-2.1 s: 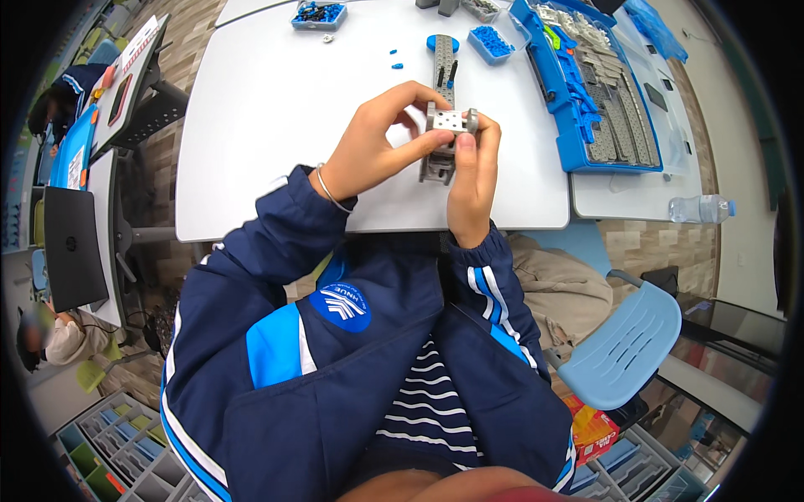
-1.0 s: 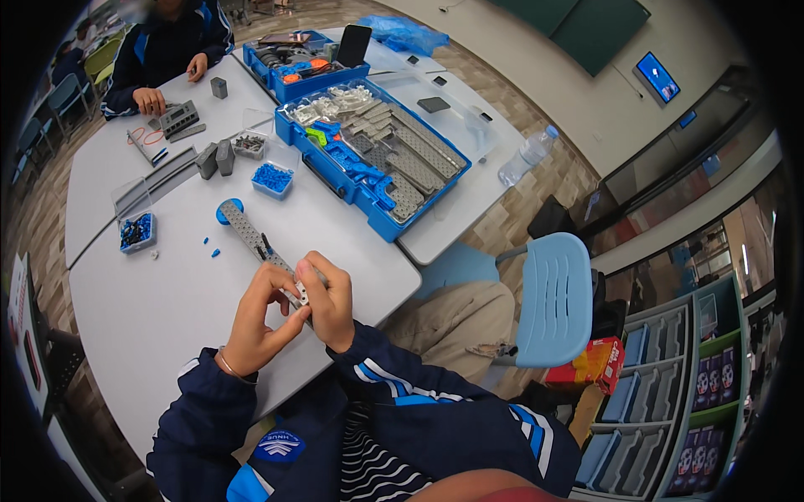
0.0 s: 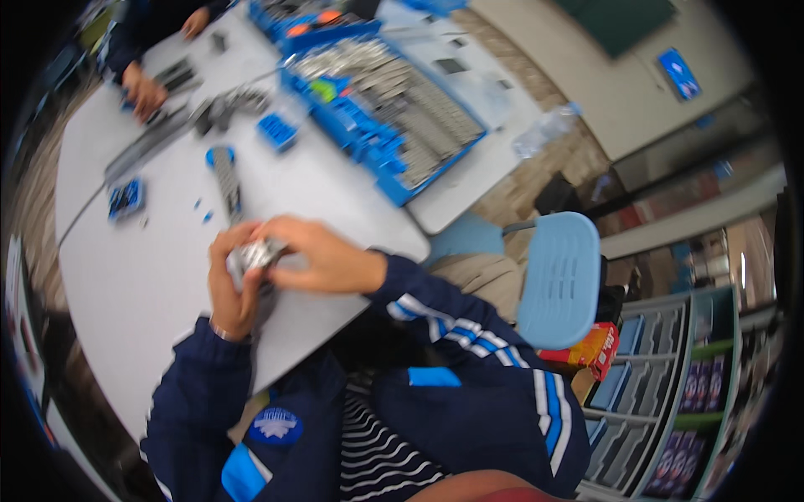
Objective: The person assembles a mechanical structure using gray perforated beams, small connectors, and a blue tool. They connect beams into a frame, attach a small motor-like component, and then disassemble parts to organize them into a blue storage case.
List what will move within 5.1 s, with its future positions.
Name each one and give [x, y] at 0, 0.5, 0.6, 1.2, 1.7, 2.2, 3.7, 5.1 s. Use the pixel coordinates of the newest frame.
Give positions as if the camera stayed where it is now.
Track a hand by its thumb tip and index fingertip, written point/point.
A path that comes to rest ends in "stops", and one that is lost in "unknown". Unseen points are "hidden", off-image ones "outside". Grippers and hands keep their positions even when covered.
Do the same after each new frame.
long gray beam assembly with blue end: [231, 201] [204, 233] [194, 243] [215, 233] [216, 227] [230, 223] [239, 222] [246, 218]
gray perforated plate: [286, 241] [277, 241] [271, 252] [274, 265] [274, 256] [271, 248] [269, 247] [279, 256]
gray perforated plate: [260, 260] [257, 267] [255, 281] [252, 284] [242, 275] [238, 272] [239, 255] [233, 255]
white corner connector: [256, 255] [271, 250] [267, 261] [263, 276] [254, 266] [247, 253] [252, 245] [246, 243]
left hand: [260, 269]/[249, 238] [270, 275]/[256, 246] [266, 287]/[254, 251] [264, 290]/[258, 264] [248, 286]/[251, 255] [248, 280]/[241, 238] [258, 274]/[237, 242] [253, 279]/[244, 228]
right hand: [273, 275]/[256, 242] [276, 265]/[267, 247] [271, 274]/[261, 255] [276, 286]/[263, 263] [271, 277]/[259, 255] [274, 282]/[261, 249] [262, 275]/[250, 242] [268, 288]/[265, 257]

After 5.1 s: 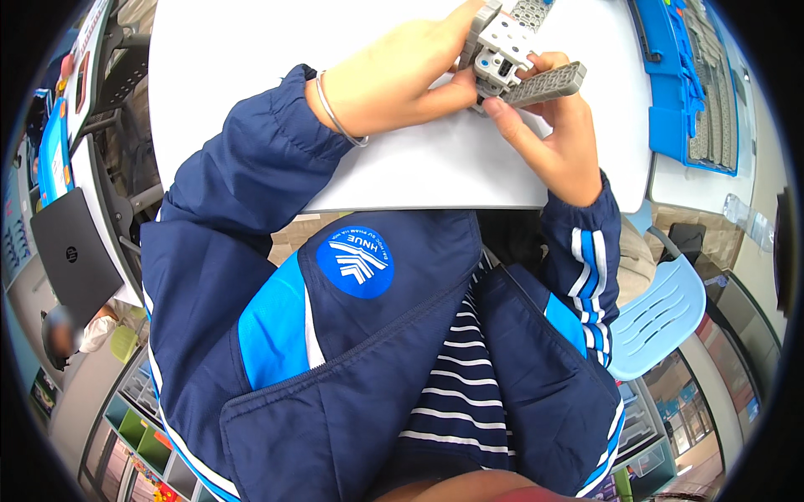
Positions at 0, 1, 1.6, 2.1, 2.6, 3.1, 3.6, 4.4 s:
long gray beam assembly with blue end: [530, 13] hidden [538, 13] outside [530, 7] [531, 6] [515, 15] [503, 15]
gray perforated plate: [543, 87] [548, 78] [532, 54] [555, 63] [551, 27] stops
gray perforated plate: [476, 35] [499, 44] [472, 39] [466, 51] [515, 74] [507, 87] [511, 95] hidden
white corner connector: [507, 36] [535, 50] [513, 36] [518, 39] [491, 47] [463, 57] [477, 87] [524, 82]
white corner connector: [495, 67] [512, 70] [489, 61] [492, 59] hidden hidden hidden hidden
left hand: [484, 83]/[515, 20] [478, 83]/[494, 4] [467, 71]/[485, 1] [460, 73]/[485, 20] [463, 72]/[493, 34] [476, 87]/[495, 58] [482, 113]/[494, 84] [510, 83]/[505, 91]
right hand: [490, 106]/[514, 70] [489, 97]/[510, 59] [512, 80]/[531, 37] [549, 83]/[576, 42] [524, 105]/[571, 73] [498, 107]/[519, 54] [509, 115]/[505, 62] [510, 76]/[522, 62]

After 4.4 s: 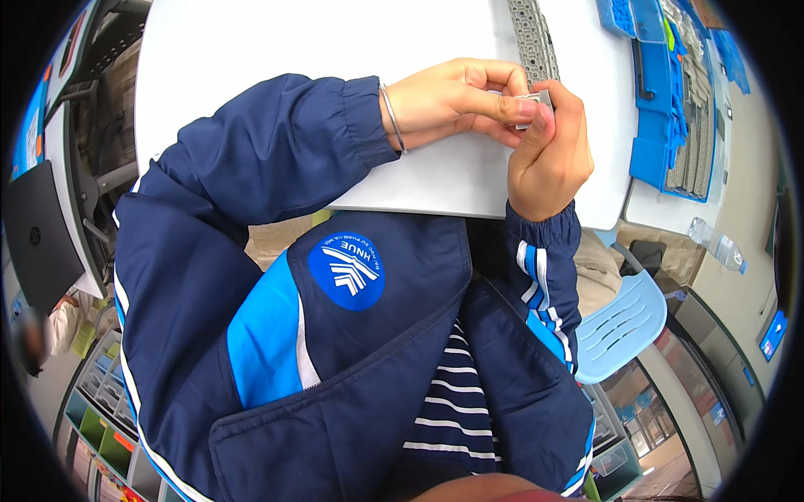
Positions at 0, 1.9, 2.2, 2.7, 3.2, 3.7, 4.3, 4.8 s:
long gray beam assembly with blue end: [533, 40] [523, 15] [536, 5] stops
gray perforated plate: hidden [599, 127] [623, 150] [643, 183] [662, 200] [674, 214] [670, 198] [633, 198]
white corner connector: [533, 103] [629, 75] stops
white corner connector: hidden [555, 123] hidden hidden hidden hidden [612, 102] [579, 95]
black standoff pin: hidden [571, 115] [584, 130] [571, 167] [609, 158] [627, 174] hidden hidden
left hand: [532, 105]/[523, 110] [502, 83]/[516, 39] [572, 146]/[559, 121] [569, 160]/[566, 148] [593, 153]/[590, 131] [623, 170]/[608, 145] [638, 99]/[608, 106] [595, 125]/[573, 120]
right hand: [529, 97]/[539, 86] [674, 162]/[641, 118] [683, 182]/[653, 144] [683, 185]/[626, 175] [710, 208]/[660, 176] [706, 209]/[669, 182] [715, 240]/[701, 217] [686, 204]/[675, 193]

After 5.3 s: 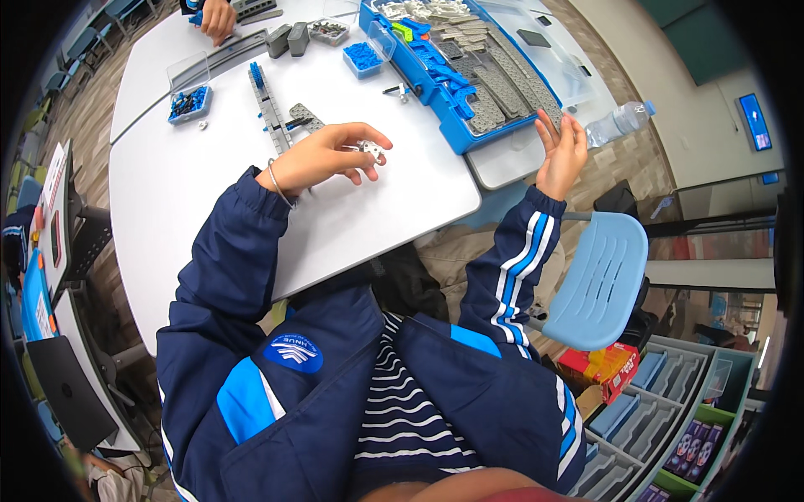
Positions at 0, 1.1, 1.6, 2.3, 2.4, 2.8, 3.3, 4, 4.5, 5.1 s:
gray perforated plate: [543, 105] hidden [396, 151] stops
white corner connector: [372, 152] [398, 156] [412, 172] [392, 173] [392, 173] [392, 174] [378, 177] [372, 175] [376, 169] [376, 169]
black standoff pin: hidden [372, 142] [301, 76] [155, 109] [161, 120] hidden hidden hidden hidden hidden
small white bushing: [202, 124] [202, 124] [202, 124] [202, 124] [202, 124] [193, 135] [410, 3] hidden hidden hidden
left hand: [374, 158]/[388, 148] [393, 148]/[387, 150] [295, 58]/[311, 69] [160, 99]/[162, 94] [167, 106]/[168, 103] [212, 126]/[203, 120] [410, 14]/[406, 9] outside [499, 69]/[514, 66] [490, 70]/[508, 69]
right hand: [568, 118]/[564, 116] [381, 161]/[394, 147] [406, 169]/[407, 170] [384, 177]/[384, 164] [385, 176]/[385, 163] [382, 179]/[382, 164] [370, 185]/[369, 171] [365, 183]/[371, 163] [538, 109]/[542, 100] [526, 108]/[528, 100]

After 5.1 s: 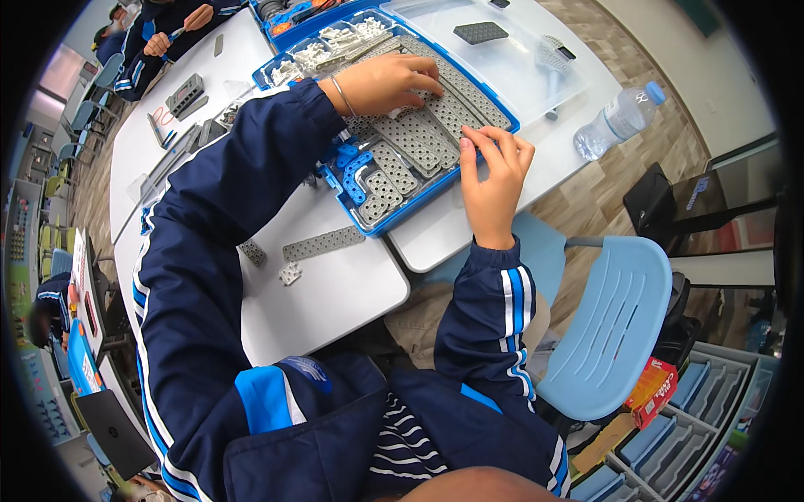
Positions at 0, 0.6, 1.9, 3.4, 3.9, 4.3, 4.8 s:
left hand: [418, 101]/[442, 92] [417, 102]/[440, 93] [401, 89]/[417, 74] [409, 91]/[421, 79] [403, 93]/[418, 82] [409, 94]/[425, 79] [418, 102]/[430, 84]
right hand: [464, 145]/[466, 132] [479, 147]/[479, 138] [466, 146]/[476, 124] [466, 144]/[477, 120] [460, 142]/[472, 120] [456, 146]/[464, 132] [454, 148]/[456, 143]

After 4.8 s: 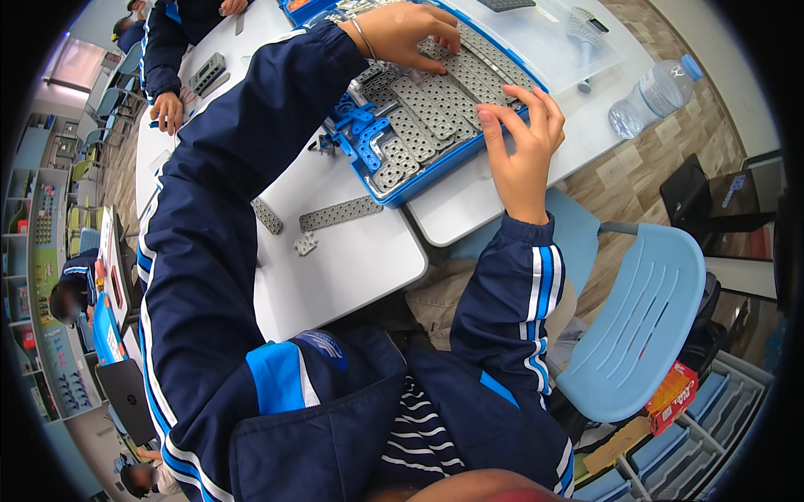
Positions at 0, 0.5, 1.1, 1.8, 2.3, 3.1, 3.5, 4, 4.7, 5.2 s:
wide gray perforated plate: [437, 104] [437, 104] [439, 111] [450, 60] [435, 62] [419, 62] [432, 102] [446, 70] [469, 77] [469, 77]
left hand: [440, 68]/[452, 50] [431, 79]/[450, 79] [425, 90]/[443, 84] [435, 67]/[453, 47] [417, 71]/[431, 50] [404, 70]/[416, 49] [413, 111]/[432, 88] [429, 81]/[443, 61] [430, 90]/[448, 86] [452, 53]/[466, 47]

